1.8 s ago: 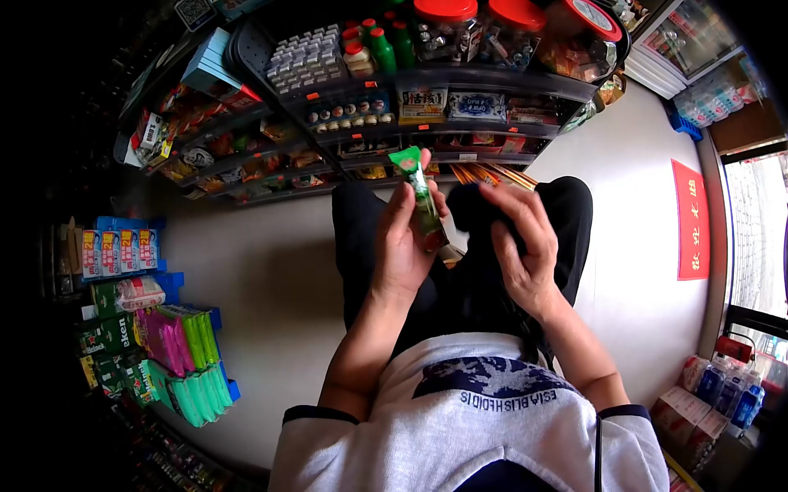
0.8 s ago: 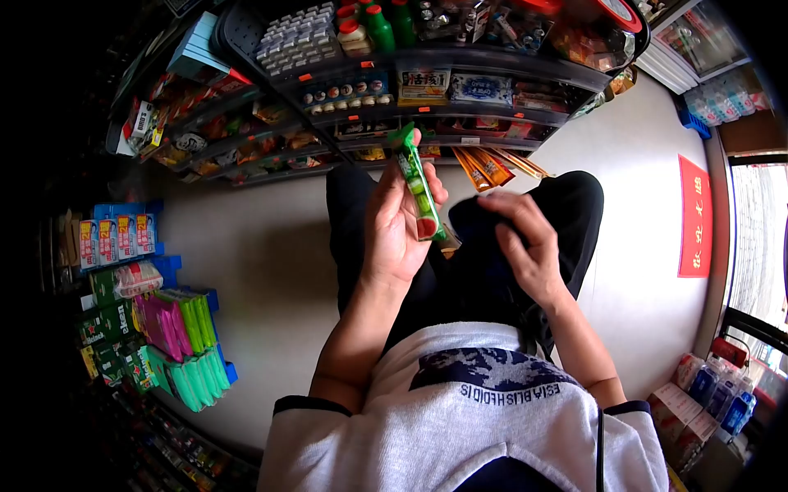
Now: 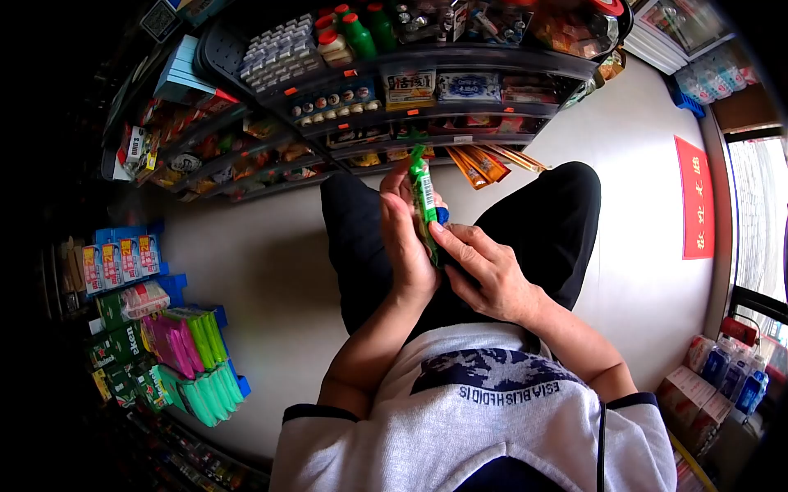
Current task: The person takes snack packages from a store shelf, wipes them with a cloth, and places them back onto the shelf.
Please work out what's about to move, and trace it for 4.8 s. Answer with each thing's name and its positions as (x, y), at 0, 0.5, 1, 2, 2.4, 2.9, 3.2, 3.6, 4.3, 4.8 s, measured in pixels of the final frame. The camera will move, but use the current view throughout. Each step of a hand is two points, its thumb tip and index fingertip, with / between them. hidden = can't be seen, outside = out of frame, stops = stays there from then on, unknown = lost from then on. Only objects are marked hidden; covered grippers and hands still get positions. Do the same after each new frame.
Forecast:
green candy packet: (425, 200) (438, 243) (400, 197) (436, 208) (436, 210) (441, 210) (448, 203) (445, 203) (445, 196) (429, 166)
blue cloth: (443, 221) (444, 182) (455, 270) (488, 274) (485, 278) (488, 280) (491, 281) (487, 282) (483, 274) (432, 189)
left hand: (386, 193)/(414, 162) (415, 192)/(442, 166) (375, 172)/(409, 144) (420, 188)/(418, 190) (422, 193)/(418, 191) (440, 205)/(429, 192) (454, 221)/(445, 195) (452, 225)/(446, 187) (459, 223)/(453, 185) (421, 207)/(442, 190)
right hand: (451, 270)/(435, 225) (456, 230)/(441, 177) (465, 288)/(442, 272) (458, 258)/(459, 250) (457, 263)/(457, 253) (461, 264)/(459, 252) (467, 260)/(463, 253) (463, 261)/(460, 252) (461, 247)/(459, 240) (443, 226)/(436, 189)

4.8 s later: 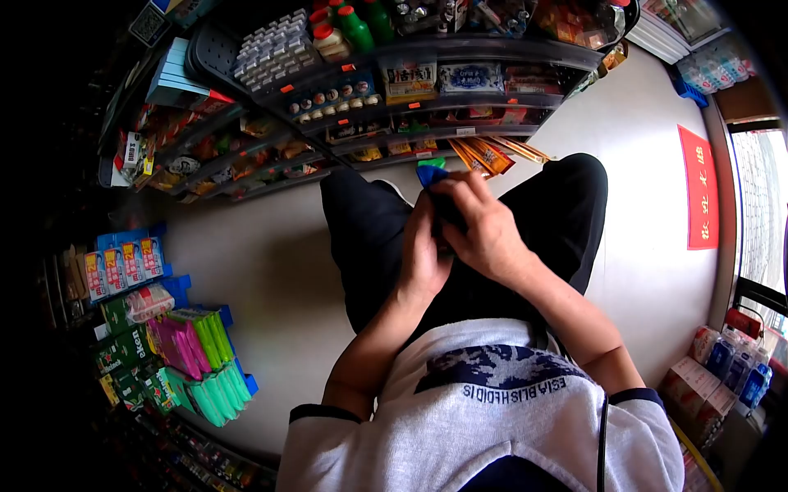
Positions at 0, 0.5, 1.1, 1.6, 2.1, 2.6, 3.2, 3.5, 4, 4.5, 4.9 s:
blue cloth: (437, 187) (451, 204) (470, 201) (469, 199) (470, 199) (479, 180) (490, 242) (490, 217) (468, 194) (436, 265) (503, 249)
bunch of green candy packets: hidden hidden hidden hidden hidden (431, 148) (456, 226) (454, 240) (468, 255) (435, 205) (429, 202)
left hand: (426, 205)/(447, 187) (414, 149)/(420, 150) (423, 124)/(418, 127) (425, 125)/(420, 122) (424, 123)/(418, 118) (448, 164)/(434, 147) (460, 228)/(450, 198) (435, 221)/(461, 210) (455, 214)/(472, 203) (427, 186)/(441, 186) (417, 175)/(432, 170)
right hand: (449, 225)/(442, 187) (461, 213)/(454, 198) (475, 209)/(473, 200) (476, 206)/(473, 198) (475, 205)/(473, 196) (481, 172)/(478, 173) (474, 212)/(460, 194) (474, 223)/(481, 188) (480, 219)/(484, 185) (470, 297)/(457, 270) (487, 264)/(497, 238)

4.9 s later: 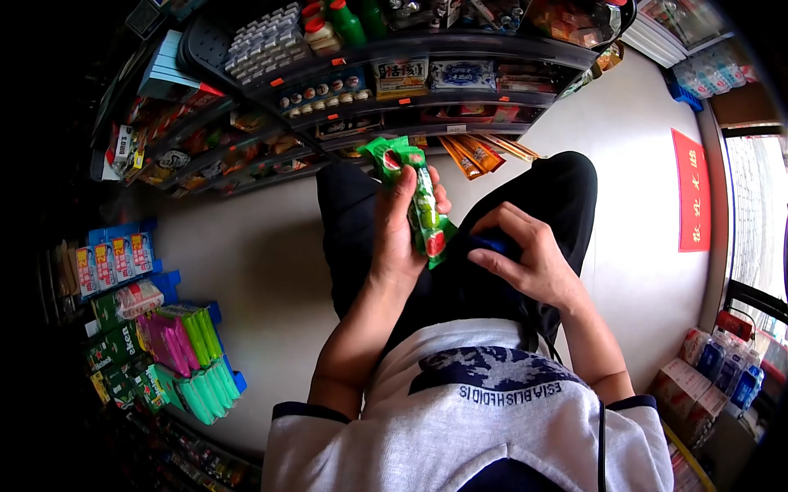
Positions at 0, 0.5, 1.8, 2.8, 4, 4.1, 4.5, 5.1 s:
blue cloth: (490, 246) (490, 227) (446, 276) (469, 200) (489, 222) (486, 224) (485, 231) (485, 219)
bunch of green candy packets: (415, 197) (429, 202) (422, 195) (430, 205) (447, 209) (443, 212) (444, 217) (445, 221)
left hand: (402, 169)/(419, 165) (419, 190)/(453, 166) (382, 181)/(427, 160) (406, 180)/(427, 174) (458, 214)/(451, 192) (461, 215)/(443, 190) (454, 210)/(452, 197) (448, 201)/(457, 188)
right hand: (473, 261)/(483, 234) (473, 233)/(485, 209) (460, 288)/(459, 270) (462, 235)/(475, 200) (462, 225)/(465, 197) (460, 230)/(462, 198) (458, 241)/(469, 203) (474, 228)/(479, 217)

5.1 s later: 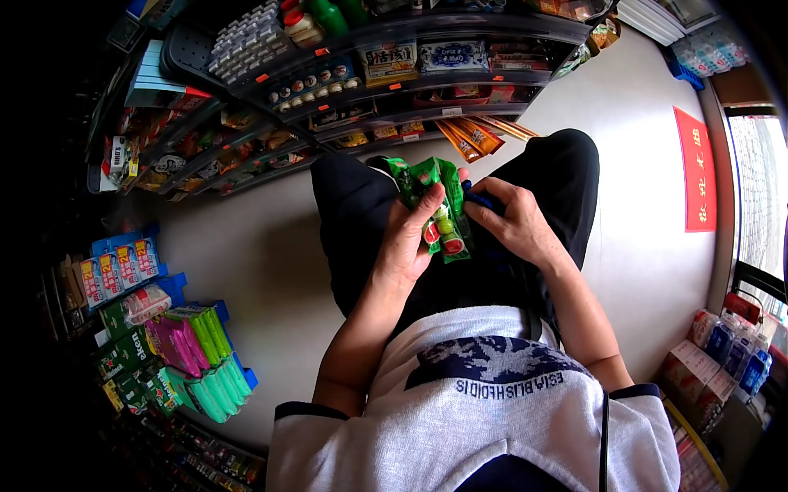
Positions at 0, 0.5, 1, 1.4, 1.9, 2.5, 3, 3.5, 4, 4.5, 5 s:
blue cloth: (480, 202) (476, 192) (433, 212) (457, 234) (434, 173) (471, 154) (433, 204) (445, 196) (462, 236) (399, 122) hidden
bunch of green candy packets: (437, 205) (436, 209) (420, 185) (410, 197) (427, 219) (439, 219) (440, 227) (422, 197) (351, 182) (314, 167) (304, 161)
left hand: (439, 185)/(449, 170) (432, 179)/(440, 173) (406, 171)/(436, 172) (379, 160)/(409, 157) (399, 170)/(433, 176) (458, 211)/(461, 183) (455, 215)/(445, 163) (432, 189)/(434, 152) (332, 160)/(339, 151) (307, 155)/(303, 143) (302, 150)/(300, 141)
right hand: (469, 211)/(475, 199) (475, 214)/(476, 180) (456, 254)/(438, 227) (477, 267)/(461, 247) (450, 214)/(431, 174) (485, 190)/(475, 145) (471, 245)/(445, 223) (476, 243)/(453, 197) (462, 231)/(441, 216) (399, 120)/(403, 98) (382, 97)/(386, 90)

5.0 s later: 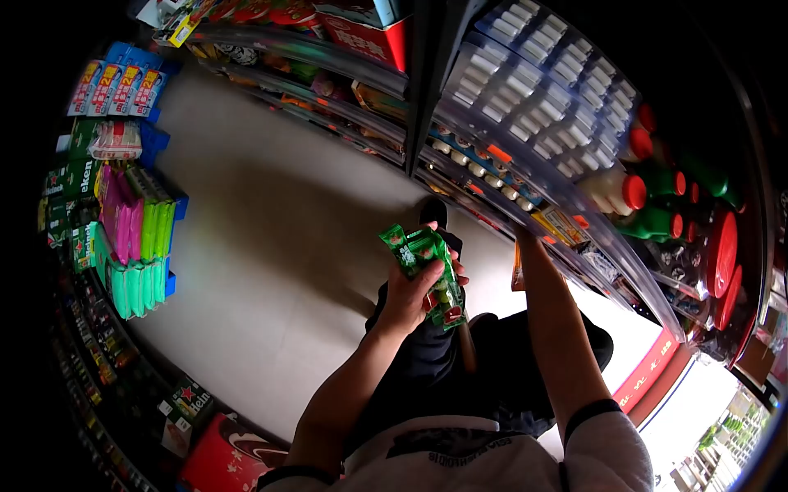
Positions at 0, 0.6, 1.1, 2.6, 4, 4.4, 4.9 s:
blue cloth: hidden hidden (490, 268) hidden (515, 311) (495, 340) (499, 335)
bunch of green candy packets: (427, 268) (433, 271) (436, 277) (429, 270) (509, 252) (502, 224) hidden
left hand: (439, 262)/(434, 225) (446, 261)/(442, 225) (449, 267)/(445, 231) (439, 257)/(432, 221) (522, 244)/(520, 242) (520, 197)/(519, 189) (513, 219)/(506, 211)
right hand: (508, 190)/(516, 184) (505, 204)/(510, 192) (486, 257)/(482, 252) (505, 198)/(514, 185) (522, 324)/(523, 304) (506, 354)/(505, 332) (508, 349)/(506, 327)

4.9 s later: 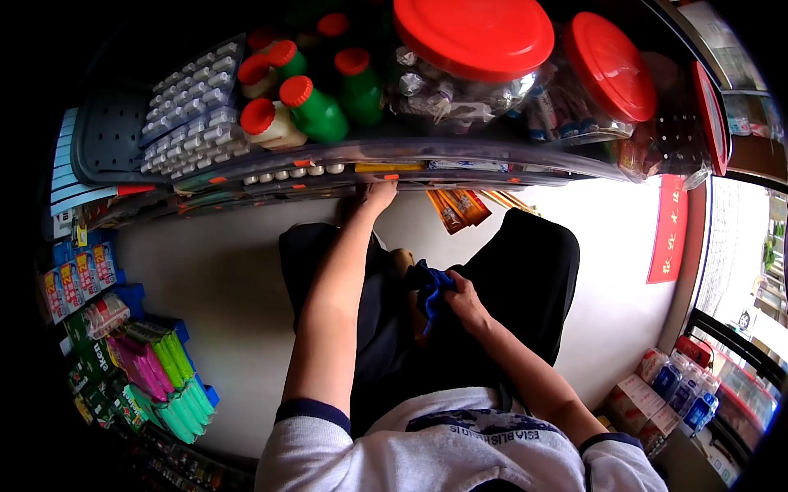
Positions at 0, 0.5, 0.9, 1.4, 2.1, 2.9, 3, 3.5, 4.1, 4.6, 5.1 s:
blue cloth: (428, 289) (429, 291) (433, 286) (478, 290) (476, 385) (468, 434) (456, 428) (468, 401) (464, 450) (458, 445) (482, 428)
small brown chocolate cone: hidden hidden (419, 190) (426, 250) (445, 420) (427, 437) (421, 432) (413, 451) (424, 443) (421, 443) (438, 447)
left hand: (392, 175)/(385, 172) (435, 185)/(424, 166) (428, 189)/(418, 178) (437, 303)/(452, 287) (421, 427)/(443, 415) (443, 434)/(425, 429) (433, 432)/(414, 425) (400, 465)/(379, 435) (423, 463)/(411, 431) (433, 463)/(421, 436) (446, 438)/(445, 443)
right hand: (445, 298)/(434, 277) (444, 299)/(433, 278) (448, 294)/(438, 272) (467, 340)/(472, 309) (505, 365)/(486, 355) (457, 450)/(460, 452) (453, 442)/(456, 444) (470, 416)/(468, 397) (454, 444)/(448, 431) (445, 448)/(443, 433) (472, 435)/(474, 412)

